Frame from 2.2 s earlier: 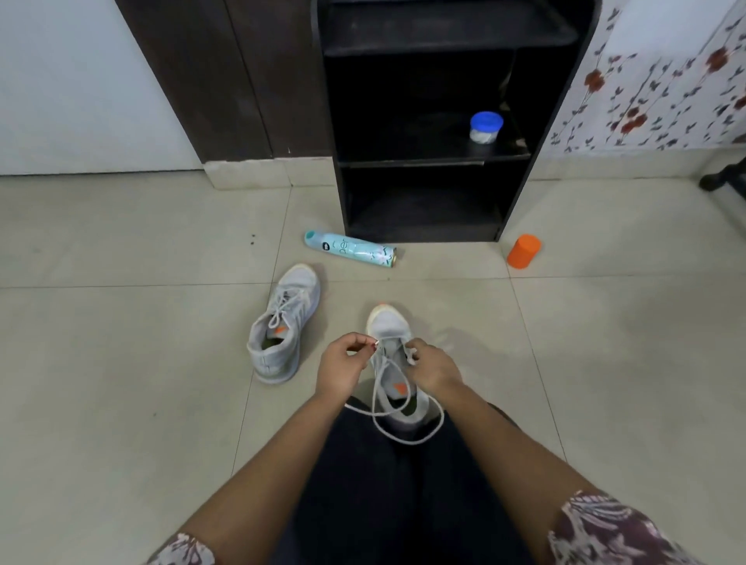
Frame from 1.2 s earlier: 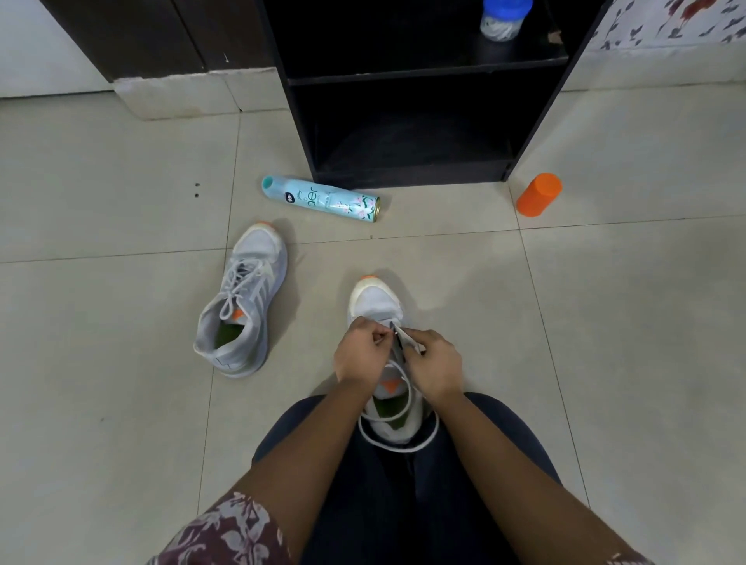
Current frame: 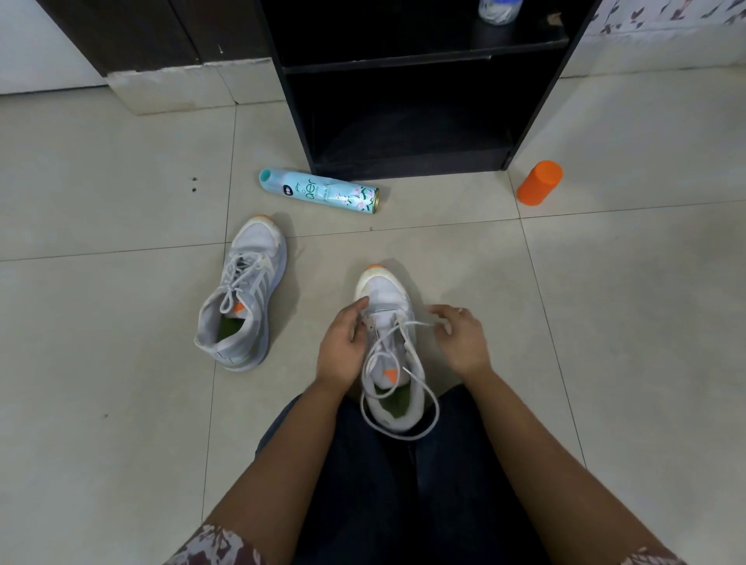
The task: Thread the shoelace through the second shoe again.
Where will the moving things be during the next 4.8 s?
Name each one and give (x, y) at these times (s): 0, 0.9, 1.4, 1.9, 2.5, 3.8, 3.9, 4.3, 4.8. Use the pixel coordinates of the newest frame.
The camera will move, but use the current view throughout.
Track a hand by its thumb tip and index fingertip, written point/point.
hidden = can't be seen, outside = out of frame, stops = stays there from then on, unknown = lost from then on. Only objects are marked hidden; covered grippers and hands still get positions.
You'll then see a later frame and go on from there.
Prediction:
white shoelace: (399, 331) (409, 322) (412, 321) (408, 321) (413, 325) (376, 326) (377, 325) (390, 329) (380, 321)
left hand: (362, 324)/(368, 300) (376, 336)/(369, 307) (373, 332)/(371, 309) (371, 330)/(372, 309) (365, 322)/(363, 312) (359, 325)/(369, 333) (366, 325)/(368, 331) (356, 327)/(358, 332) (303, 330)/(302, 325)
right hand: (436, 328)/(426, 316) (463, 318)/(462, 320) (451, 311)/(450, 314) (424, 323)/(421, 324) (411, 355)/(430, 349) (385, 318)/(386, 327) (385, 322)/(385, 328) (405, 324)/(396, 319) (416, 340)/(418, 307)

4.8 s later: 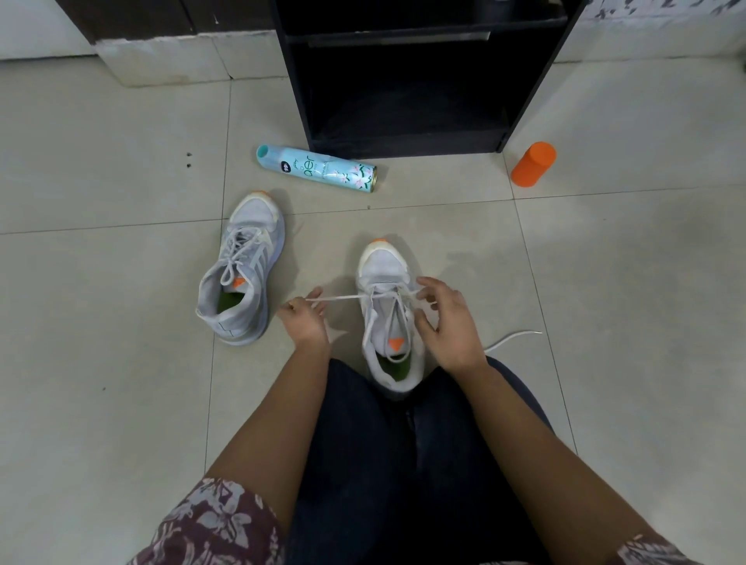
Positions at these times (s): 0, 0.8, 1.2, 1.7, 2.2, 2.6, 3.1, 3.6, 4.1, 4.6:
white shoelace: (379, 296) (396, 295) (397, 297) (399, 296) (399, 295) (396, 294) (394, 295) (389, 288) (397, 293) (401, 294)
left hand: (304, 303)/(302, 299) (364, 300)/(371, 287) (352, 293)/(356, 273) (371, 297)/(373, 289) (375, 299)/(382, 306) (366, 302)/(370, 303) (360, 290)/(367, 288) (342, 281)/(358, 286) (379, 292)/(387, 287) (398, 300)/(402, 294)
right hand: (415, 311)/(418, 279) (408, 320)/(415, 305) (416, 322)/(420, 309) (418, 320)/(423, 313) (406, 307)/(413, 315) (421, 298)/(424, 302) (432, 294)/(422, 304) (418, 290)/(402, 284) (410, 299)/(410, 296) (407, 299)/(406, 294)

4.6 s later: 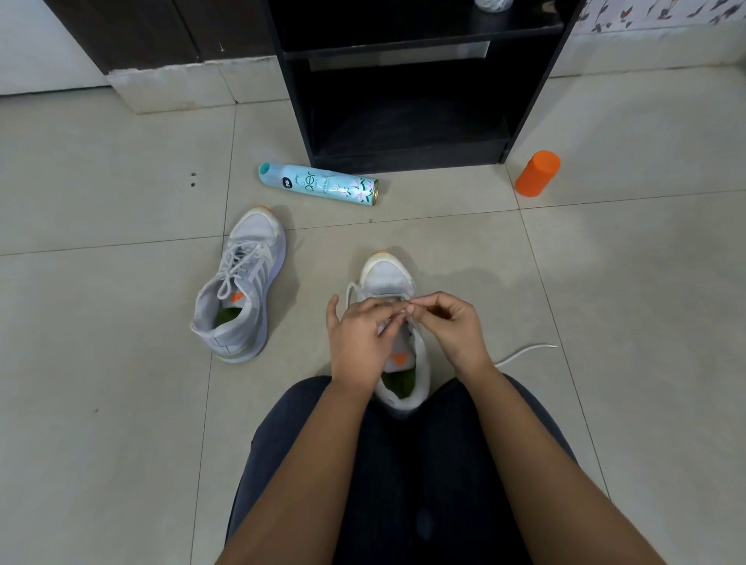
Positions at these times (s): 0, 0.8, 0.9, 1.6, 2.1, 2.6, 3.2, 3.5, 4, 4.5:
white shoelace: (403, 305) (405, 313) (405, 313) (412, 308) (404, 310) (406, 312) (405, 310) (407, 312) (426, 297) (422, 299)
left hand: (400, 311)/(404, 305) (392, 321)/(393, 326) (392, 322)/(392, 327) (371, 320)/(372, 285) (371, 327)/(368, 317) (366, 321)/(366, 318) (364, 320)/(365, 313) (374, 320)/(369, 308) (414, 310)/(423, 291) (408, 310)/(421, 313)
right hand: (410, 311)/(409, 304) (416, 324)/(405, 322) (415, 324)/(404, 321) (468, 303)/(461, 299) (442, 317)/(435, 316) (469, 318)/(463, 325) (431, 310)/(432, 314) (434, 308)/(422, 320) (444, 285)/(425, 283) (437, 283)/(426, 276)

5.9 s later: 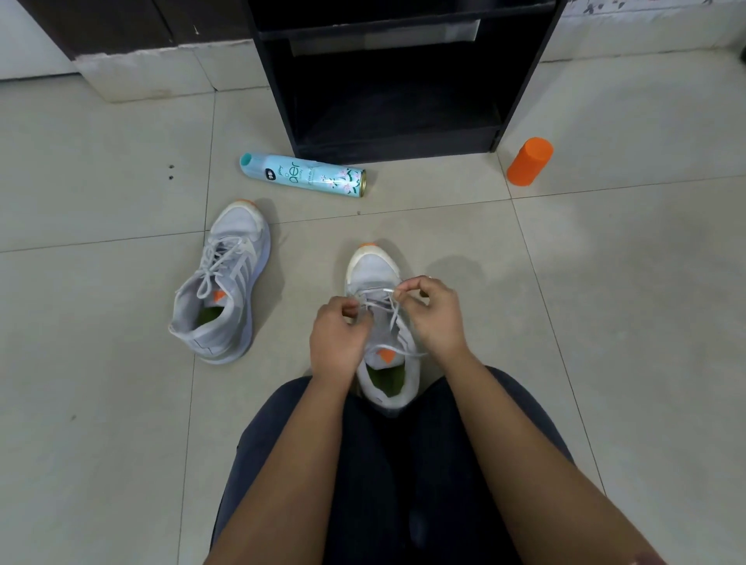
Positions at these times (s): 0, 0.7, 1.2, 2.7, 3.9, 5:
white shoelace: (385, 303) (367, 308) (363, 305) (377, 301) stops
left hand: (364, 309)/(360, 303) (351, 314)/(361, 314) (349, 315)/(359, 313) (327, 300)/(325, 278) (344, 299)/(351, 295) (351, 307)/(351, 311)
right hand: (395, 293)/(394, 293) (371, 305)/(372, 310) (363, 307)/(368, 309) (403, 330)/(412, 321) (408, 333)/(414, 319) (416, 300)/(416, 310)

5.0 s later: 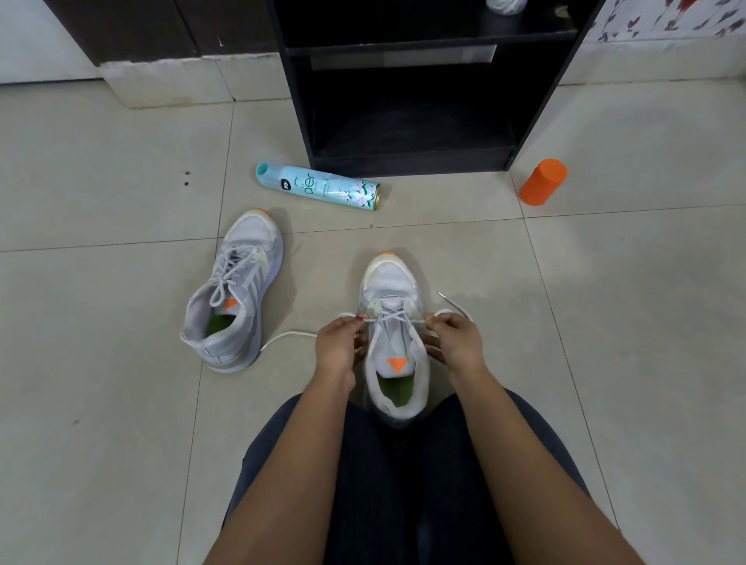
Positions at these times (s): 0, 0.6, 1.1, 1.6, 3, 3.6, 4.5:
left hand: (364, 321)/(364, 325) (377, 304)/(383, 314) (332, 305)/(319, 280) (396, 310)/(404, 298) (405, 323)/(404, 328) (384, 328)/(357, 294) (375, 334)/(373, 324)
right hand: (429, 316)/(429, 327) (400, 319)/(392, 273) (435, 301)/(418, 292) (407, 311)/(406, 303) (420, 324)/(413, 329) (461, 335)/(452, 332) (434, 324)/(435, 303)

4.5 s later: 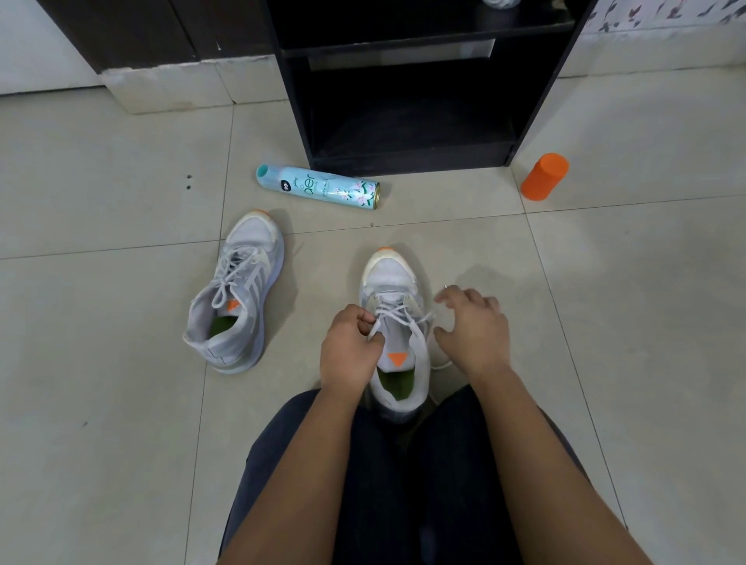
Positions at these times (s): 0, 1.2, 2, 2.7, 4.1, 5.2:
white shoelace: (400, 315) (412, 321) (391, 313) (382, 314) stops
right hand: (435, 322)/(436, 301) (467, 307)/(469, 311) (406, 315)/(400, 314) (390, 318)/(390, 319) (395, 324)/(395, 327) (386, 325)/(386, 330)

